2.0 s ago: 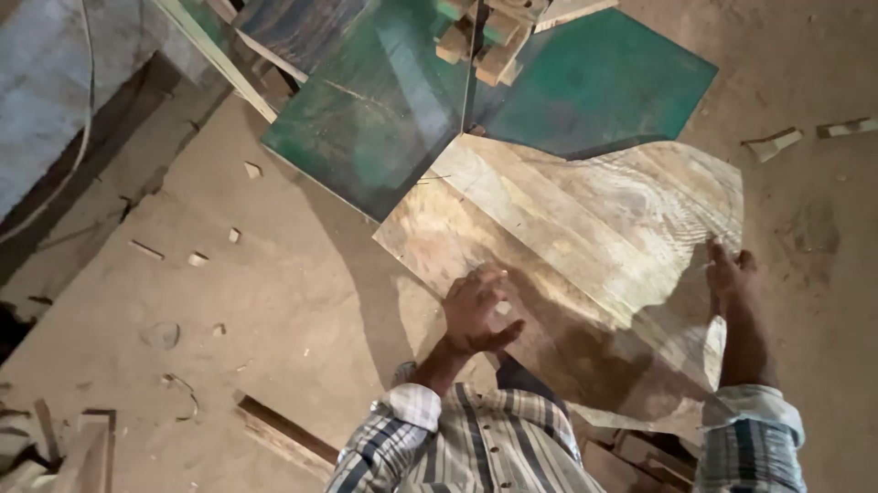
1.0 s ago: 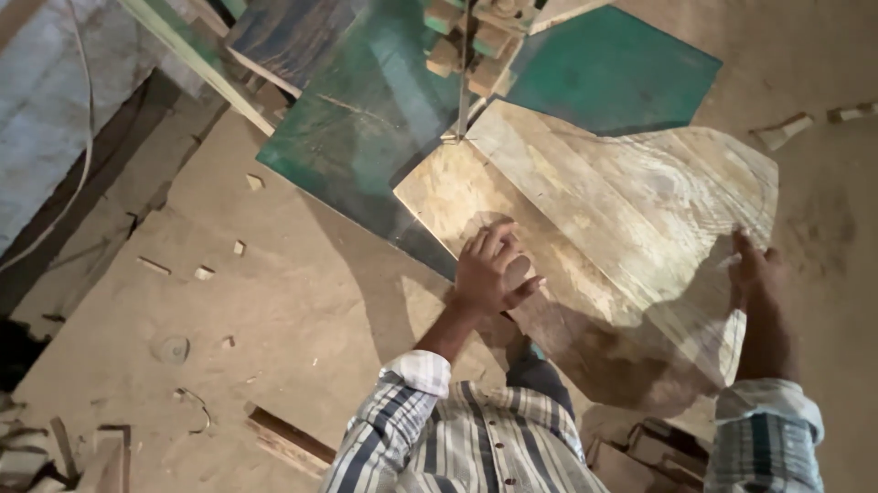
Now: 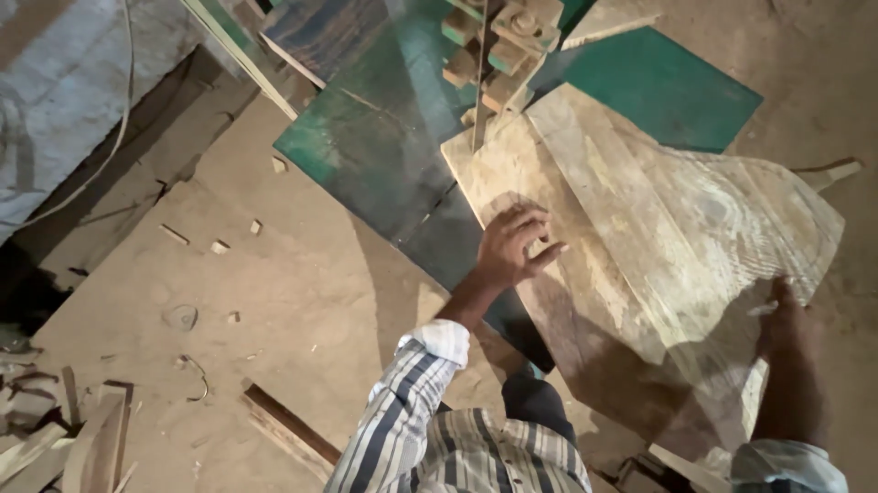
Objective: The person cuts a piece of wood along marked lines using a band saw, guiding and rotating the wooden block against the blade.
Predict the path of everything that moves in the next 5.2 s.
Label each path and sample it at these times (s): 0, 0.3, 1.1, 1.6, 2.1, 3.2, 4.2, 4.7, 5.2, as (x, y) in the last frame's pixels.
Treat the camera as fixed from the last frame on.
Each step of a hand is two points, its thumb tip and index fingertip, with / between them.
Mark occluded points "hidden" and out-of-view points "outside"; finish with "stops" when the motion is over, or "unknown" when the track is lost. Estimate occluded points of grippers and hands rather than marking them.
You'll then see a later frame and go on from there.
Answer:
large shaped wooden panel with marked lines: (645, 267) (645, 259) (656, 297) (644, 282) (620, 302) (592, 348) hidden hidden (626, 316)
small pale wood offcut: hidden hidden (555, 20) (555, 20) (555, 20) (555, 20) outside outside outside
left hand: (566, 248)/(541, 240) (564, 229)/(539, 231) (558, 380)/(515, 339) (516, 355)/(506, 357) (505, 307)/(501, 314) (474, 422)/(453, 437) (541, 73)/(561, 59) outside (428, 111)/(426, 96)
right hand: (778, 269)/(765, 291) (785, 274)/(760, 291) (724, 367)/(716, 378) (699, 405)/(661, 418) (674, 406)/(667, 412) (737, 427)/(716, 431) unknown

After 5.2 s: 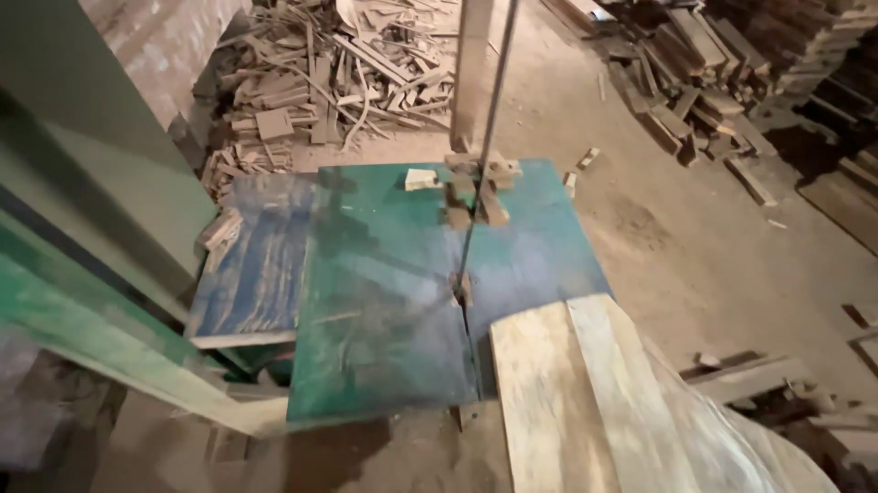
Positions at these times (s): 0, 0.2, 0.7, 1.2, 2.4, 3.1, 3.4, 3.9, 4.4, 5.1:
large shaped wooden panel with marked lines: (624, 418) (622, 460) (545, 474) outside outside (658, 474) (667, 461) (656, 461) (644, 441) (643, 447)
left hand: (364, 413)/(348, 398) (403, 464)/(386, 448) outside outside outside outside outside outside outside outside
right hand: (675, 456)/(666, 469) outside outside outside outside outside outside outside/(790, 491) outside/(800, 483) outside/(772, 462)

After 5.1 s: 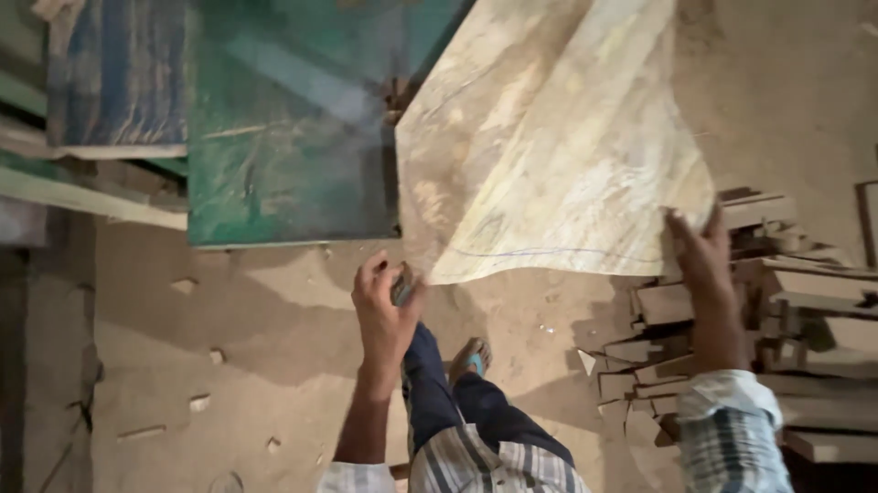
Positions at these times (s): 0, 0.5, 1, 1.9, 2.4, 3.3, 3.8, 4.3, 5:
large shaped wooden panel with marked lines: (562, 144) (586, 139) (563, 141) (567, 135) (559, 137) (554, 135) stops
left hand: (422, 279)/(402, 270) (429, 271)/(414, 266) (417, 277)/(402, 270) (421, 287)/(407, 273) (417, 288)/(404, 274) (419, 286)/(407, 278) (423, 288)/(412, 278) stops
right hand: (672, 210)/(697, 181) (690, 234)/(716, 209) (671, 225)/(693, 200) (673, 216)/(692, 191) (670, 224)/(695, 196) (668, 217)/(690, 190) (669, 207)/(688, 179) (669, 202)/(693, 174) (672, 197)/(695, 173)

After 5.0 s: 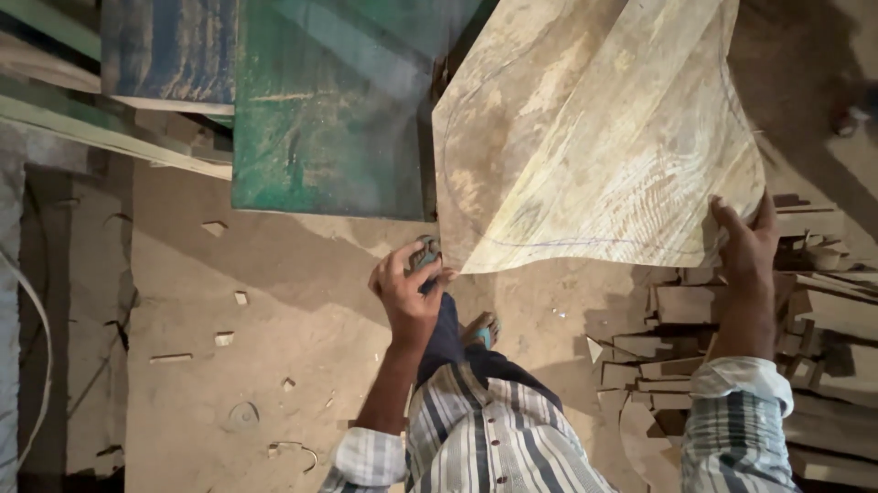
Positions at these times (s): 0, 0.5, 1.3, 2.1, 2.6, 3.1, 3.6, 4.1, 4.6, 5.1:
large shaped wooden panel with marked lines: (604, 123) (600, 134) (604, 118) (607, 118) (608, 120) (608, 110) (606, 105) stops
left hand: (454, 274)/(441, 264) (453, 280)/(441, 271) (450, 271)/(436, 269) (450, 264)/(436, 261) (449, 260)/(435, 258) (449, 257)/(434, 258) (441, 255)/(433, 250) (445, 254)/(436, 250) (450, 255)/(435, 252) (439, 248)/(435, 243)
right hand: (718, 206)/(748, 181) (721, 203)/(749, 174) (720, 198)/(746, 171) (722, 196)/(752, 170) (723, 197)/(751, 169) (719, 202)/(746, 176) (713, 201)/(739, 179) (714, 191)/(736, 168) (715, 193)/(741, 169) (710, 185)/(733, 163)

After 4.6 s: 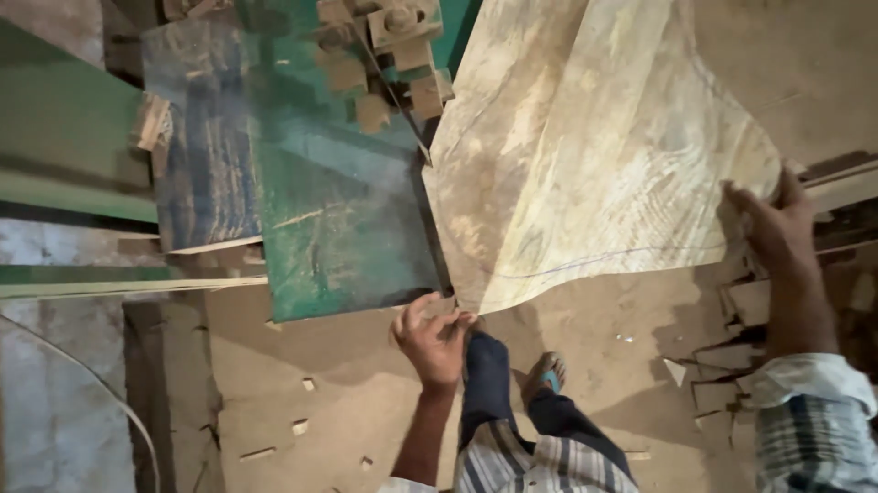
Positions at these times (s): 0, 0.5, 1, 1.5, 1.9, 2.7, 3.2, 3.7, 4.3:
left hand: (473, 314)/(459, 314) (462, 309)/(457, 305) (465, 310)/(455, 308) (466, 309)/(454, 306) (469, 308)/(456, 306) (466, 297)/(451, 298) (468, 300)/(455, 301) (458, 296)/(443, 299) (455, 297)/(444, 302)
right hand: (736, 187)/(757, 155) (725, 181)/(744, 152) (724, 183)/(746, 153) (726, 183)/(745, 152) (728, 182)/(745, 154) (729, 180)/(754, 152) (726, 166)/(752, 134) (729, 187)/(762, 160) (726, 188)/(756, 162)

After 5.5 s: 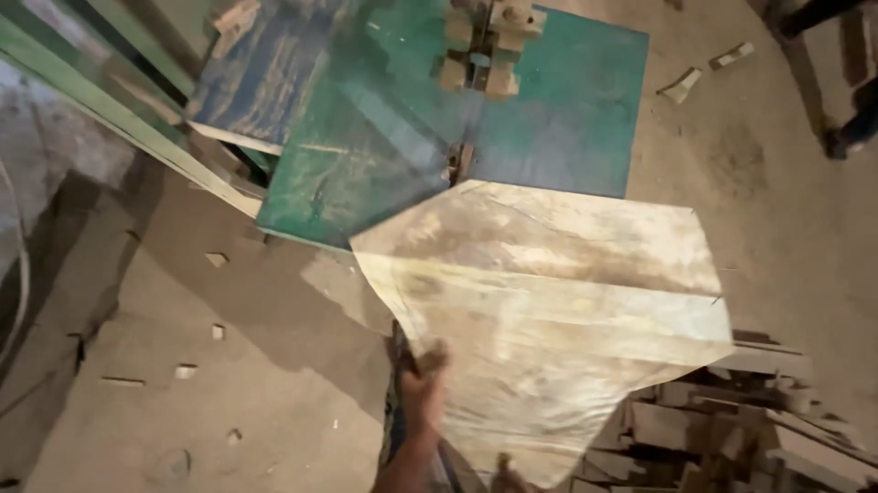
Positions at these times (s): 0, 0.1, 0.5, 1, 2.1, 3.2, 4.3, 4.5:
large shaped wooden panel with marked lines: (549, 308) (535, 313) (496, 337) (471, 341) (409, 356) (399, 327) (380, 276) (379, 274)
left hand: (427, 346)/(409, 336) (420, 365)/(413, 359) (369, 383)/(376, 382) (340, 348)/(336, 356) (322, 444)/(314, 440) (288, 326)/(273, 330) (226, 318)/(234, 316) (226, 312)/(234, 311)
right hand: (545, 445)/(559, 433) (503, 462)/(515, 440) (590, 441)/(609, 415) (639, 388)/(644, 376) outside (498, 377)/(493, 365) (443, 360)/(422, 381) (438, 360)/(417, 375)

